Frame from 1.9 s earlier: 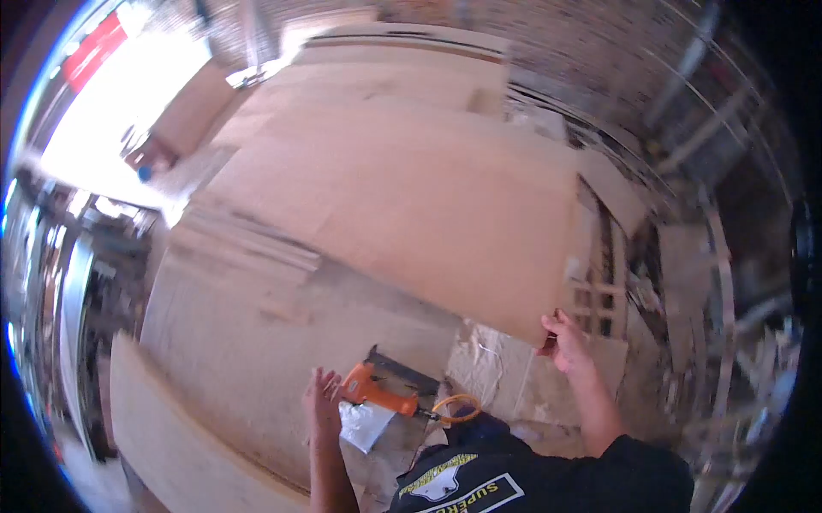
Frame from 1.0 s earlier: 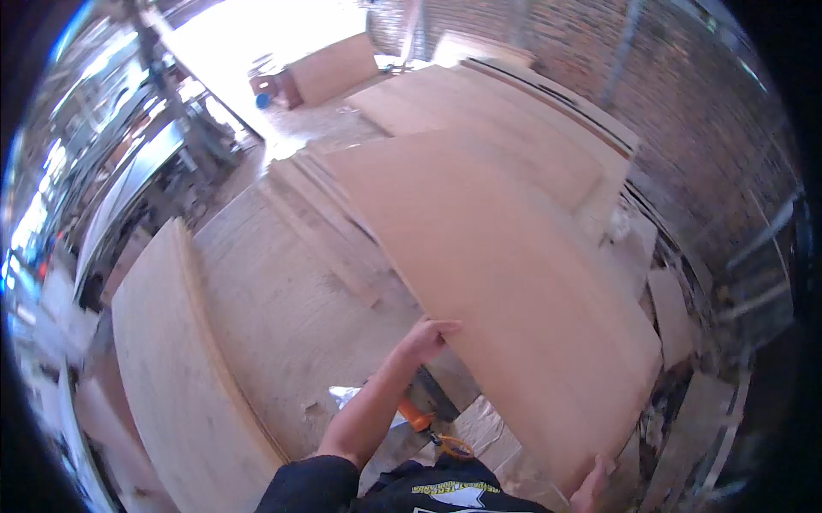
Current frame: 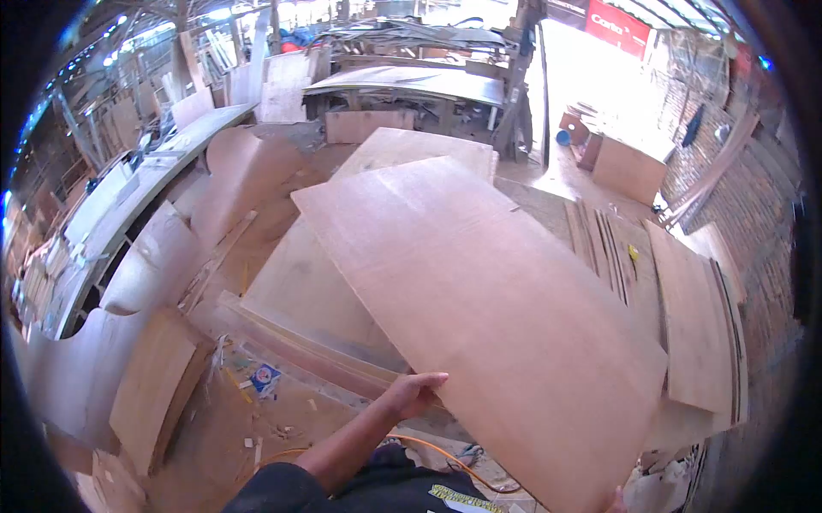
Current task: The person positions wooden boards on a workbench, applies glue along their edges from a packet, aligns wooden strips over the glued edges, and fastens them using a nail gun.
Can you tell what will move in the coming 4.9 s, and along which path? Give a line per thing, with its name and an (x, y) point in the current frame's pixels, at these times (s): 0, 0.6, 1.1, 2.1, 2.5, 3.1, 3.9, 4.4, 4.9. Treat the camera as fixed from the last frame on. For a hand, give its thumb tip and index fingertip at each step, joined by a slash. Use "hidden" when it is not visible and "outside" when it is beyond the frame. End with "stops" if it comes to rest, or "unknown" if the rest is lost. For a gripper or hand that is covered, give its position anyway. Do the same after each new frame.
large plywood sheet: (495, 308) (483, 237) (546, 164) (605, 189) (540, 222) (503, 256) (457, 284) (457, 311) (469, 311)
left hand: (443, 377)/(450, 365) (406, 208)/(415, 207) (499, 310)/(492, 268) (426, 273)/(413, 249) (373, 218)/(391, 234) (425, 275)/(444, 274) (354, 309)/(356, 299) (295, 291)/(286, 297) (280, 314)/(277, 325)
right hand: (609, 467)/(596, 467) (695, 416)/(696, 388) (756, 230)/(748, 228) (755, 244)/(745, 226) (733, 318)/(733, 299) (659, 352)/(651, 338) (576, 355)/(570, 349) (567, 406)/(565, 398) (573, 378)/(566, 374)

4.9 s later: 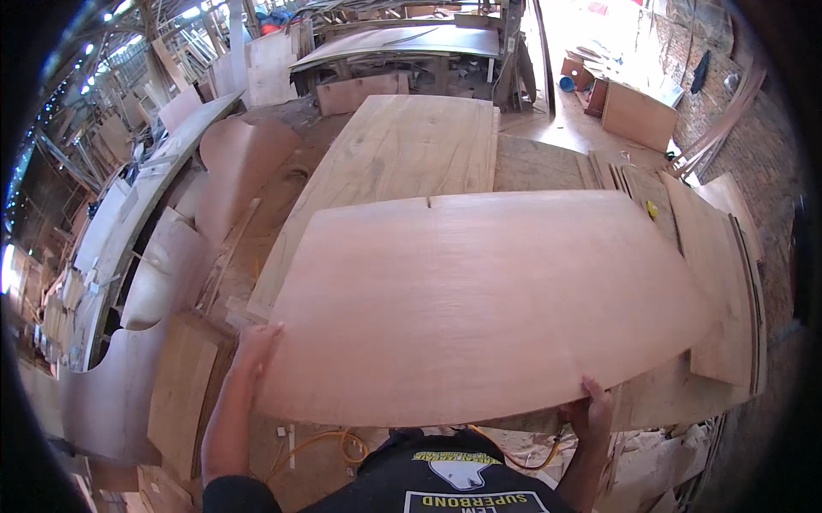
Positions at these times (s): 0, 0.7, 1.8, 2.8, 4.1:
large plywood sheet: (475, 305) (426, 267) (365, 243) (385, 204) (385, 204)
long wooden strip: (587, 174) (587, 174) (587, 174) (587, 174) (608, 253)
left hand: (281, 324)/(281, 333) (278, 397)/(284, 388) (340, 383)/(346, 382) (332, 358)/(331, 356) (416, 417)/(407, 415)
right hand: (589, 375)/(582, 367) (556, 235)/(546, 236) (477, 339)/(474, 330) (560, 413)/(563, 410) (610, 321)/(603, 315)

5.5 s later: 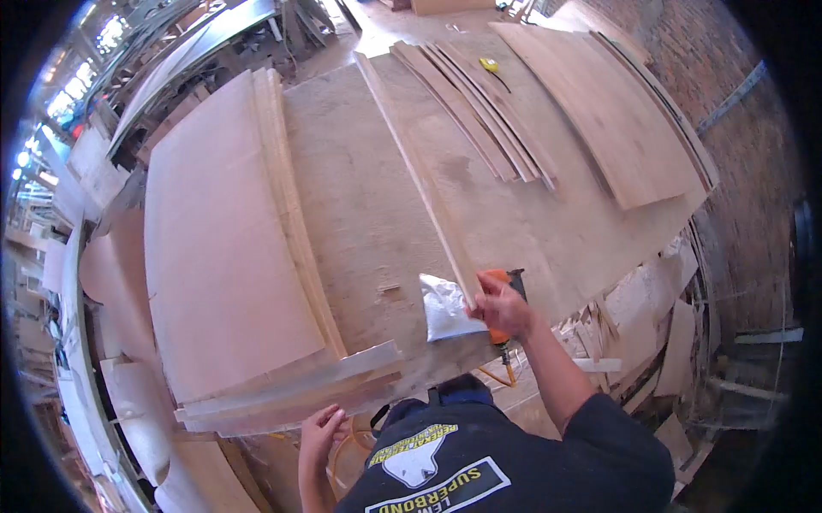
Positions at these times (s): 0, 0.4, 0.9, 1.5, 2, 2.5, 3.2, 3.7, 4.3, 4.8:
long wooden strip: (417, 173) (200, 328) (168, 357) (259, 425) (238, 452) (232, 438) (200, 473) (178, 481) (151, 462) (161, 457)
white glue packet: (447, 309) (447, 309) (447, 309) (447, 309) (447, 309) (447, 309) (447, 309) (438, 309) (467, 338) (199, 444)
orange nail gun: (502, 298) (502, 298) (502, 298) (502, 298) (502, 298) (502, 298) (509, 283) (518, 280) stops
left hand: (339, 413)/(338, 407) (248, 353)/(262, 337) (238, 438)/(235, 437) (281, 470)/(278, 468) (158, 456)/(136, 459) (187, 439)/(198, 427) (177, 476)/(179, 465) (191, 487)/(192, 479) (177, 470)/(167, 461) (201, 471)/(191, 457)
right hand: (479, 297)/(465, 277) (372, 434)/(359, 400) (314, 367)/(315, 336) (276, 327)/(278, 289) (374, 394)/(367, 382) (398, 377)/(397, 369) (505, 313)/(512, 287) (427, 324)/(447, 284) (473, 328)/(460, 317) (173, 441)/(175, 424)

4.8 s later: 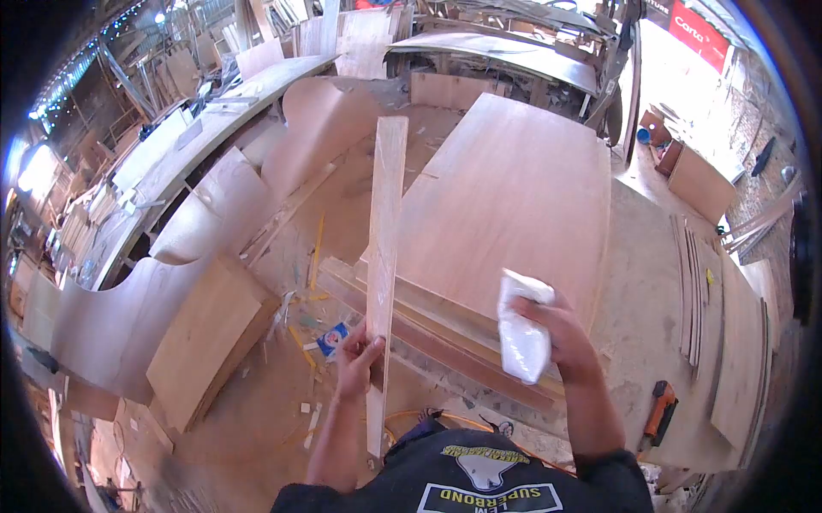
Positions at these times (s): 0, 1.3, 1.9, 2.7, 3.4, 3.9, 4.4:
long wooden strip: (381, 282) (402, 294) (408, 281) (400, 261) (389, 248) (368, 250) (339, 251)
white glue packet: (523, 327) (493, 253) (478, 282) (459, 317) (449, 346) (450, 367) (447, 377)
left hand: (381, 340)/(375, 315) (392, 366)/(388, 335) (402, 352)/(401, 323) (402, 329)/(404, 303) (397, 298)/(397, 266) (370, 266)/(370, 236) (317, 236)/(328, 226)
right hand: (517, 299)/(516, 289) (470, 211)/(479, 195) (454, 249)/(464, 234) (434, 290)/(442, 274) (426, 323)/(433, 306) (429, 349)/(436, 328) (430, 371)/(433, 353)

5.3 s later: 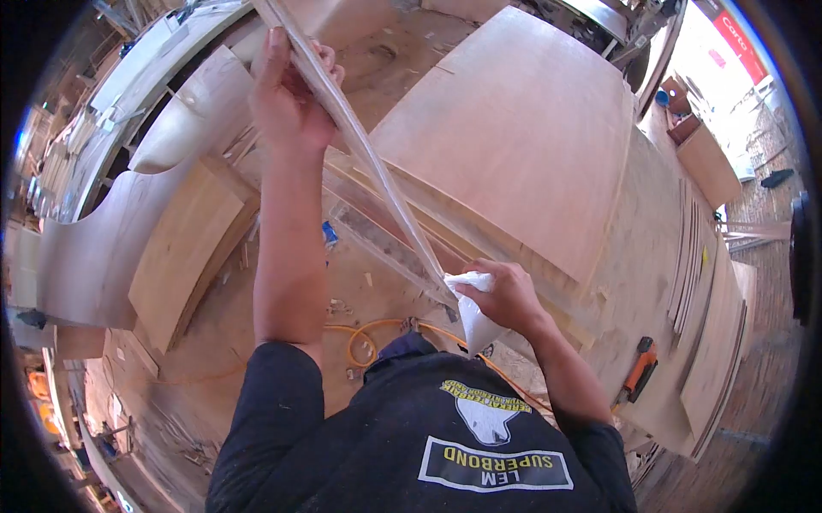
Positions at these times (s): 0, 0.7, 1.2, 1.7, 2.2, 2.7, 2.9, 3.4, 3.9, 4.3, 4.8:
long wooden strip: (327, 96) (381, 227) (456, 237) (464, 233) (466, 230) (498, 232) (500, 236) (497, 233) (487, 228) (498, 234) (495, 251)
white glue packet: (475, 308) (611, 346) (627, 336) stops
left hand: (268, 36)/(293, 34) (347, 166)/(351, 168) (407, 190)/(406, 194) (417, 191)/(413, 200) (425, 203)/(406, 206) (556, 293)/(592, 270) (549, 288)/(585, 272) stops
right hand: (459, 288)/(464, 275) (630, 326)/(639, 328) (577, 307)/(582, 302) (574, 293)/(579, 290) (574, 292)/(581, 288) (567, 298)/(582, 288) (567, 298)/(582, 288) (574, 296)/(580, 290) (573, 295)/(577, 288) (576, 293)/(581, 287) (635, 371)/(639, 376)

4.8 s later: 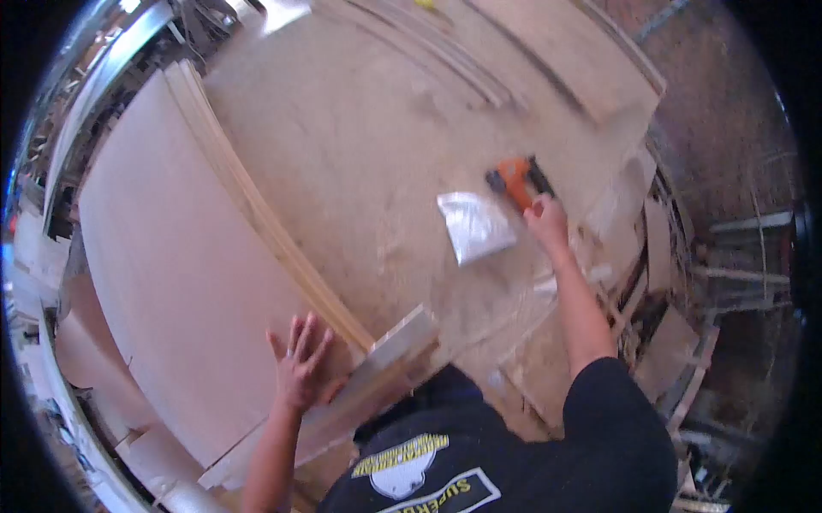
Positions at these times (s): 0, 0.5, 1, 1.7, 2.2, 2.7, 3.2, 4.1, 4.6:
long wooden strip: (293, 423) (279, 426) (278, 428) (268, 429) (270, 426) (263, 435) (256, 437) (256, 438) (250, 443)
orange nail gun: (519, 183) (542, 186) (414, 298) (353, 352) (344, 358) (379, 342) (319, 391) (303, 389) (281, 410)
left hand: (341, 381)/(330, 333) (343, 385)/(328, 334) (337, 383)/(323, 337) (332, 385)/(313, 336) (333, 385)/(315, 335) (331, 402)/(293, 349) (278, 444)/(249, 417) stops
right hand: (524, 213)/(535, 208) (532, 190)/(540, 180) (427, 323)/(417, 287) (381, 357)/(367, 344) (370, 360)/(352, 346) (396, 358)/(385, 335) (342, 401)/(331, 385) (327, 396)/(316, 383) (303, 419)/(287, 406)

